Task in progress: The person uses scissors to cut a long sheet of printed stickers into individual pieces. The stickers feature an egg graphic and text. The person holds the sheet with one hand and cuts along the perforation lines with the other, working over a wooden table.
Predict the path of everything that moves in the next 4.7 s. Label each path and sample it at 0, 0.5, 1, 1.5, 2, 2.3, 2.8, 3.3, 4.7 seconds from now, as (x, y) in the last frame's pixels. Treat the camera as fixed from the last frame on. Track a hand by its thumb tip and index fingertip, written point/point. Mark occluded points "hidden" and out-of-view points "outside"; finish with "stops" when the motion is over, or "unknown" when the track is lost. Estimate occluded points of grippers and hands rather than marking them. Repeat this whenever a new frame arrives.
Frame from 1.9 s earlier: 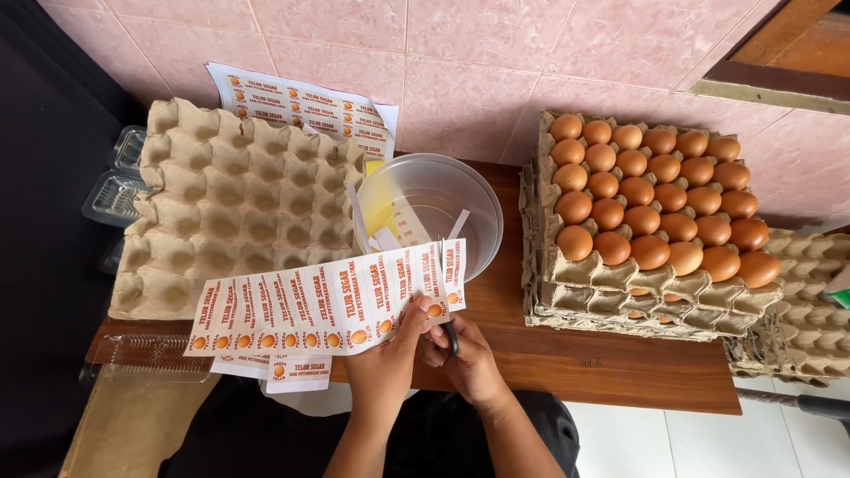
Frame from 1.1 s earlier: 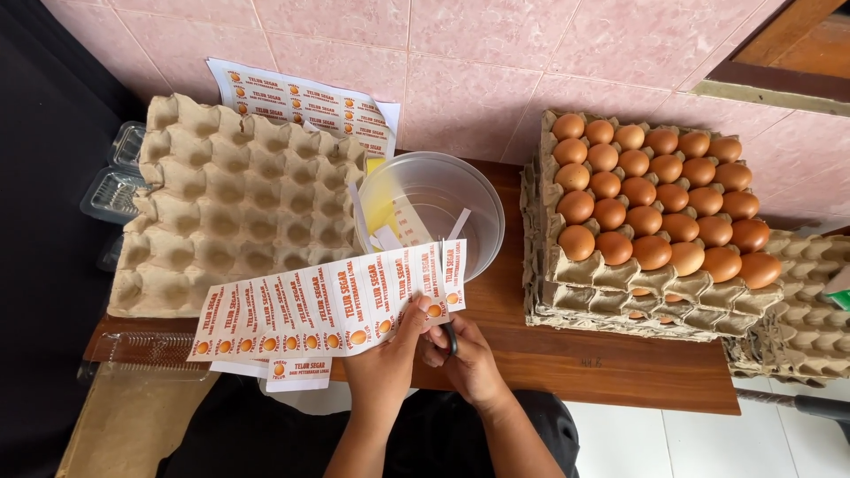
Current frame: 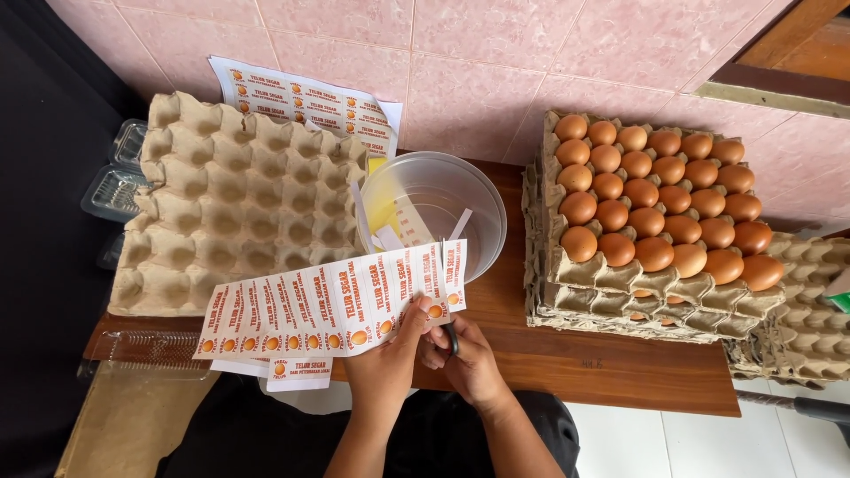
long strip of egg stickers: (332, 305) (330, 304) (329, 305) (326, 305) (323, 303) (320, 299) (313, 300) (321, 293) (317, 244)
black-handled scissors: (448, 312) (445, 312) (444, 312) (442, 313) (437, 310) (432, 306) (433, 294) (476, 300) (476, 279)
left hand: (425, 303)/(400, 279) (422, 302)/(401, 279) (418, 302)/(398, 281) (416, 302)/(396, 281) (408, 296)/(389, 276) (405, 290)/(392, 280) (401, 288)/(378, 267) (420, 291)/(406, 272) (369, 248)/(353, 221)
right hand: (433, 331)/(425, 335) (431, 330)/(424, 334) (430, 330)/(421, 334) (428, 330)/(421, 334) (423, 324)/(419, 330) (420, 323)/(414, 323) (419, 321)/(409, 321) (447, 321)/(444, 316) (456, 299)/(459, 314)

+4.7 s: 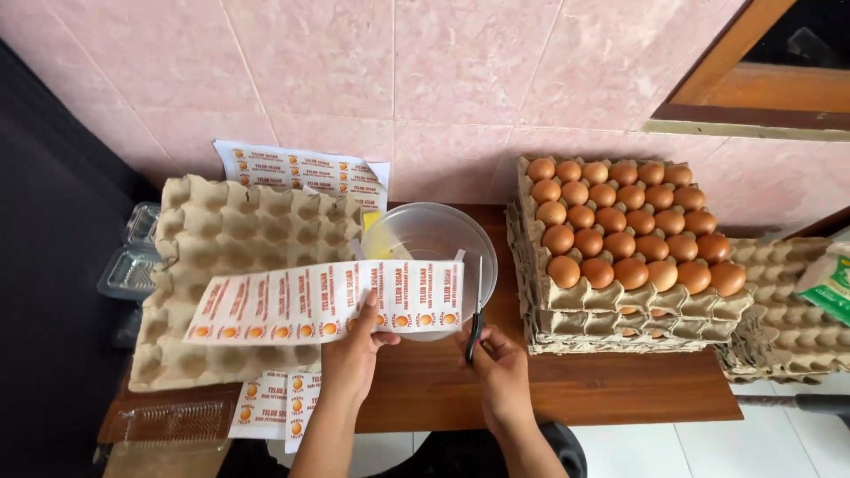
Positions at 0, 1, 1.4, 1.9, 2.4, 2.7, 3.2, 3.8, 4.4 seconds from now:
long strip of egg stickers: (327, 300) (325, 341) (328, 337) (306, 346) (296, 367) (293, 368) (289, 367) (298, 346) (298, 345)
black-handled scissors: (477, 316) (462, 330) (467, 320) (454, 332) (444, 352) (427, 356) (448, 352) (438, 355) (433, 354)
left hand: (376, 299)/(357, 275) (399, 346)/(388, 332) (403, 348)/(391, 324) (393, 339)/(384, 325) (392, 349)/(385, 338) (388, 351)/(379, 339) (385, 337)/(374, 324) (395, 322)/(370, 298) (407, 313)/(390, 294)
right hand: (460, 337)/(465, 350) (457, 354)/(463, 364) (452, 341)/(457, 357) (441, 354)/(443, 347) (426, 374)/(432, 365) (426, 379)/(448, 380) (425, 382)/(426, 375) (425, 387)/(426, 381) (424, 388)/(428, 382)

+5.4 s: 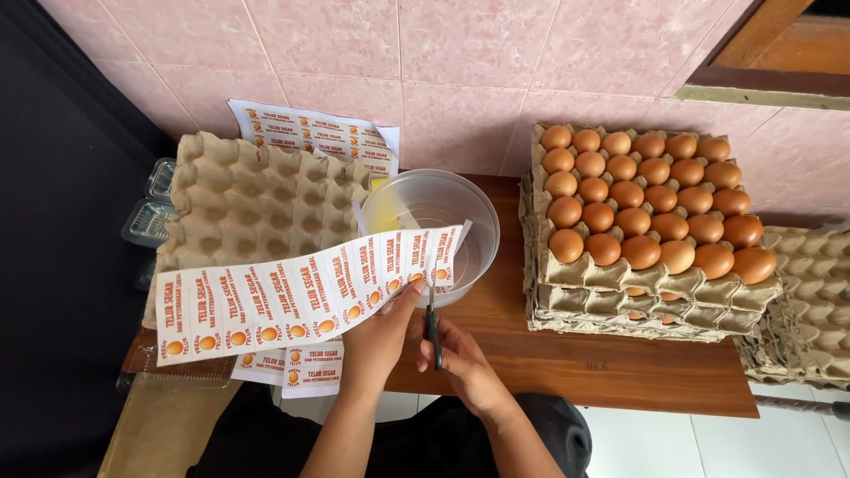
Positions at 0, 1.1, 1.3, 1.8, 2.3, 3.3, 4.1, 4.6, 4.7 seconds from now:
long strip of egg stickers: (308, 296) (326, 292) (319, 291) (318, 292) (317, 292) (320, 289) (332, 280) stops
right hand: (423, 347)/(415, 337) (430, 353)/(422, 342) (433, 352)/(422, 344) (436, 353)/(425, 346) (436, 352)/(426, 345) (439, 350)/(426, 343) (441, 354)/(431, 347) stops

